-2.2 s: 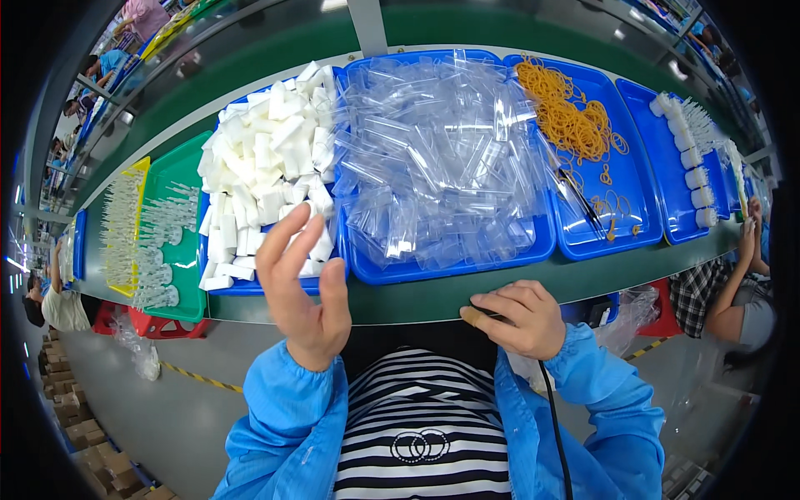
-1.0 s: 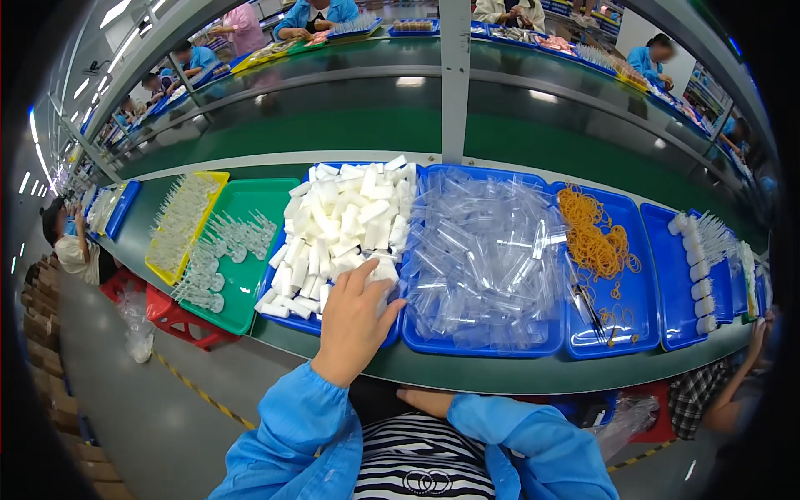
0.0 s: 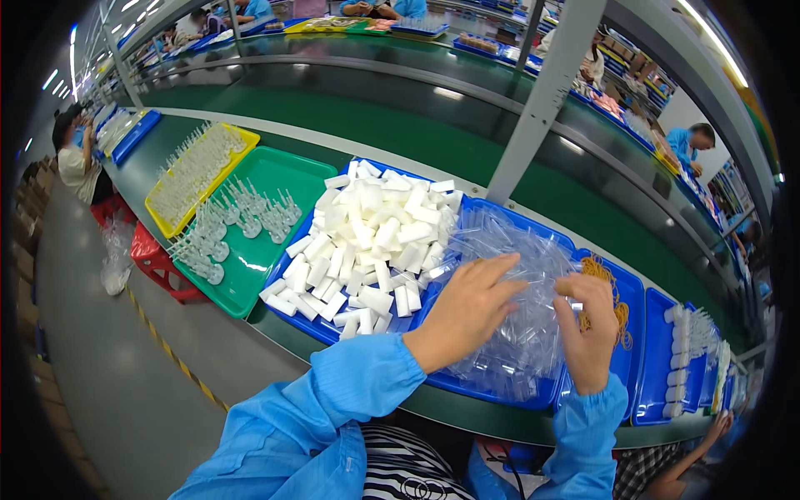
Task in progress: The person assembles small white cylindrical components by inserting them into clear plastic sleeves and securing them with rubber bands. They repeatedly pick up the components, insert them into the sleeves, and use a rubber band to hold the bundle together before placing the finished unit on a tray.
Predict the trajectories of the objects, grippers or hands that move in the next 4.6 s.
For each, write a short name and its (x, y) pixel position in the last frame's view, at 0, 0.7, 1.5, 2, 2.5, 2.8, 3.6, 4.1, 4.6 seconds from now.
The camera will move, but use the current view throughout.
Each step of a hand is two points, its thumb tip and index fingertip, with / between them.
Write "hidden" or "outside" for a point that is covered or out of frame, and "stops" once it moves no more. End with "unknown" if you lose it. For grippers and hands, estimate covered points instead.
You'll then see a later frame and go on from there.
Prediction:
clear plastic pronged holder: hidden hidden (248, 280) (352, 357) (393, 380) (379, 371) (317, 321) (321, 325) (361, 362)
white cylindrical piece: hidden hidden hidden hidden (426, 333) (394, 362) (321, 304) (326, 307) (375, 348)
left hand: (509, 306)/(524, 282) (255, 274)/(251, 266) (248, 292)/(247, 271) (342, 369)/(345, 355) (381, 394)/(391, 384) (366, 379)/(362, 364) (318, 335)/(308, 322) (321, 337)/(312, 326) (347, 375)/(361, 368)
right hand: (557, 305)/(563, 292) (414, 289)/(408, 269) (403, 312)/(392, 296) (407, 325)/(396, 304) (437, 332)/(440, 307) (397, 375)/(398, 333) (373, 331)/(365, 314) (373, 326)/(372, 323) (389, 279)/(392, 267)

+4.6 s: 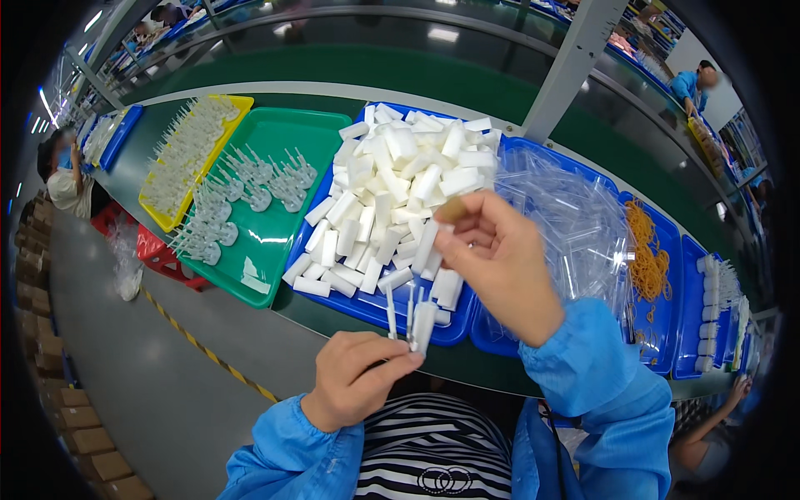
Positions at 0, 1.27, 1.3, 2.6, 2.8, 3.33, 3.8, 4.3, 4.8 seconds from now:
clear plastic pronged holder: (410, 344) (378, 313) (382, 313) (426, 338) (419, 340) (355, 312) (365, 316) (405, 332) (388, 329)
white cylindrical piece: (424, 325) (384, 303) (388, 304) (444, 325) (421, 317) (361, 294) (370, 297) hidden hidden
white cylindrical piece: (426, 246) hidden hidden (432, 307) (419, 324) (350, 292) (358, 296) hidden hidden
white cylindrical piece: hidden hidden hidden hidden hidden hidden hidden (410, 311) (393, 306)
left hand: (394, 359)/(412, 352) (377, 331)/(376, 318) (381, 332)/(381, 319) (412, 369)/(437, 351) (408, 361)/(421, 349) (359, 330)/(348, 318) (366, 334)/(368, 321) (390, 354)/(405, 344) (386, 343)/(376, 332)
right hand: (436, 243)/(436, 228) (399, 307)/(401, 279) (398, 308)/(398, 279) (448, 297)/(443, 276) (439, 316)/(429, 295) (405, 296)/(400, 283) (405, 295)/(399, 275) (416, 316)/(414, 291) (455, 296)/(446, 280)

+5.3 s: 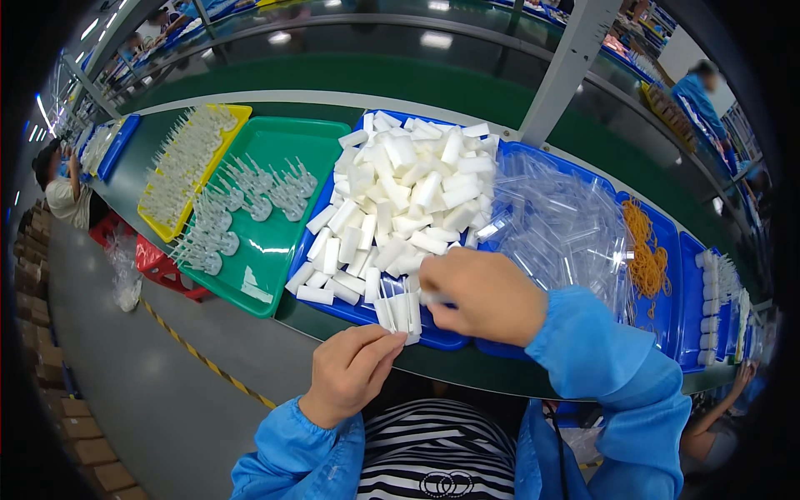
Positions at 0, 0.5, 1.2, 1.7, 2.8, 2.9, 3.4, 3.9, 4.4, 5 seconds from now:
clear plastic pronged holder: (401, 330) (415, 330) (441, 344) (430, 334) (438, 324) (437, 318) (442, 324) (408, 319) (433, 324) (453, 332)
white cylindrical piece: (431, 297) (425, 313) (440, 319) hidden hidden hidden hidden hidden hidden hidden
left hand: (396, 348)/(401, 336) (408, 358)/(429, 342) (420, 373)/(449, 357) (417, 355)/(424, 349) (446, 347)/(437, 307) (437, 341)/(426, 299) (438, 340)/(427, 303) (407, 328)/(404, 299) (439, 342)/(433, 313) (455, 348)/(455, 320)
right hand: (434, 299)/(429, 282) (434, 312)/(425, 286) (446, 298)/(442, 289) (449, 324)/(434, 306) (466, 346)/(469, 305) (468, 349)/(474, 298) (462, 355)/(466, 302) (522, 316)/(530, 286) (489, 329)/(491, 299) (504, 316)/(502, 283)

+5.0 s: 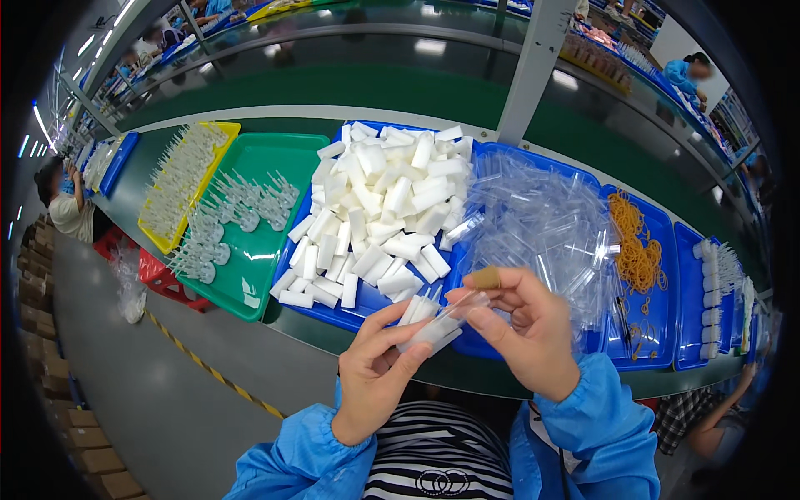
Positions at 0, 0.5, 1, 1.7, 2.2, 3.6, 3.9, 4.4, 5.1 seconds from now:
clear plastic pronged holder: (425, 332) (420, 329) (425, 349) (417, 347) (430, 334) (437, 328) (444, 326) (438, 341) (439, 340)
clear plastic sleeve: (455, 314) (439, 328) (441, 355) (432, 351) (442, 339) hidden hidden hidden hidden
clear plastic sleeve: hidden hidden hidden hidden hidden (457, 323) (467, 315) (451, 344) (457, 344)
left hand: (427, 348)/(427, 322) (427, 353)/(427, 322) (418, 375)/(396, 347) (410, 357)/(411, 328) (423, 347)/(422, 319) (430, 342)/(432, 315) (429, 349)/(431, 313) (424, 370)/(413, 347) (434, 365)/(430, 321)
right hand: (469, 316)/(468, 283) (456, 333)/(456, 303) (453, 362)/(459, 333) (533, 301)/(535, 282) (491, 291)/(483, 273) (465, 329)/(465, 295) (480, 316)/(481, 282) (459, 349)/(468, 315) (466, 360)/(463, 313)

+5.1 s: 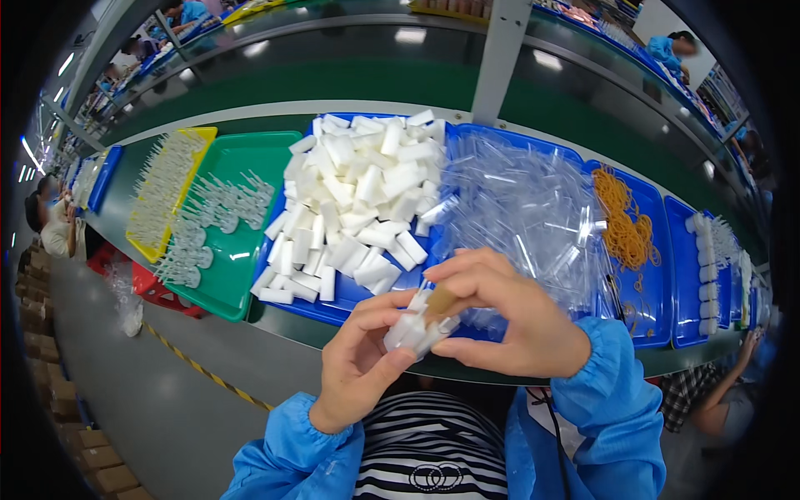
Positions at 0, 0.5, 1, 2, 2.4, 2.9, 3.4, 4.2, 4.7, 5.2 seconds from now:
clear plastic pronged holder: (415, 330) (401, 319) (424, 323) (416, 314) (410, 321) (424, 321) (384, 303) (417, 317) (418, 325) (418, 331)
clear plastic sleeve: (434, 334) (419, 317) hidden hidden hidden hidden hidden hidden hidden hidden
clear plastic sleeve: hidden hidden (454, 290) (430, 313) (424, 324) (439, 329) (396, 305) hidden hidden hidden
clear plastic sleeve: hidden hidden hidden hidden hidden hidden hidden (453, 296) (429, 326) (432, 330)
left hand: (413, 356)/(405, 311) (398, 334)/(392, 303) (423, 343)/(419, 314) (412, 333)/(408, 304) (386, 344)/(370, 314) (402, 359)/(378, 317) (374, 328)/(365, 291) (410, 342)/(409, 310) (418, 343)/(414, 312) (401, 362)/(392, 331)
right hand: (444, 350)/(437, 301) (476, 326)/(463, 304) (467, 294)/(462, 258) (445, 319)/(446, 288) (457, 316)/(460, 281) (458, 333)/(458, 294) (461, 338)/(439, 317) (459, 304)/(466, 266) (446, 328)/(452, 297) (455, 310)/(450, 284)

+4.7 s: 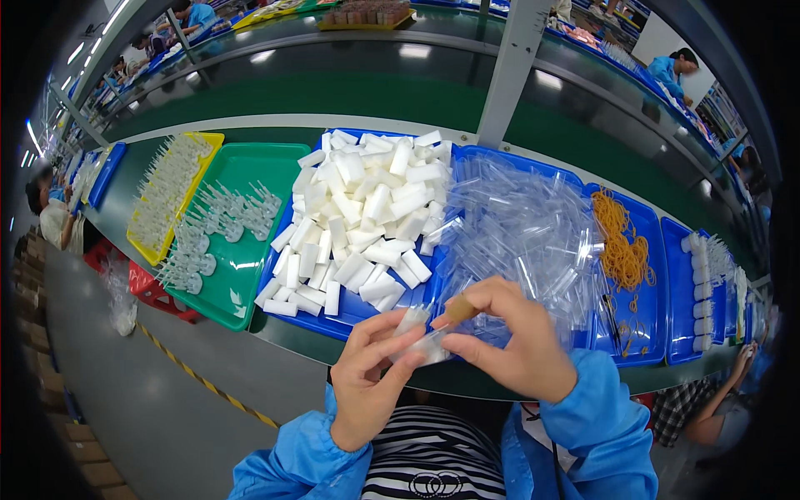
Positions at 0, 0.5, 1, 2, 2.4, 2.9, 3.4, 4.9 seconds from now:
clear plastic pronged holder: (421, 340) (423, 346) (419, 339) (390, 326) (398, 328) (429, 343) stops
clear plastic sleeve: hidden hidden hidden hidden hidden (456, 322) (455, 324) (447, 337)
left hand: (421, 357)/(418, 327) (404, 375)/(397, 345) (415, 370)/(395, 334) (382, 338)/(376, 310) (401, 353)/(389, 321) (427, 366)/(423, 336) stops
right hand: (450, 344)/(457, 313) (459, 326)/(455, 301) (431, 369)/(439, 289) (467, 309)/(451, 294) (468, 303)/(460, 276) (456, 323)/(462, 294) (450, 323)/(475, 306) (442, 337)/(471, 319)

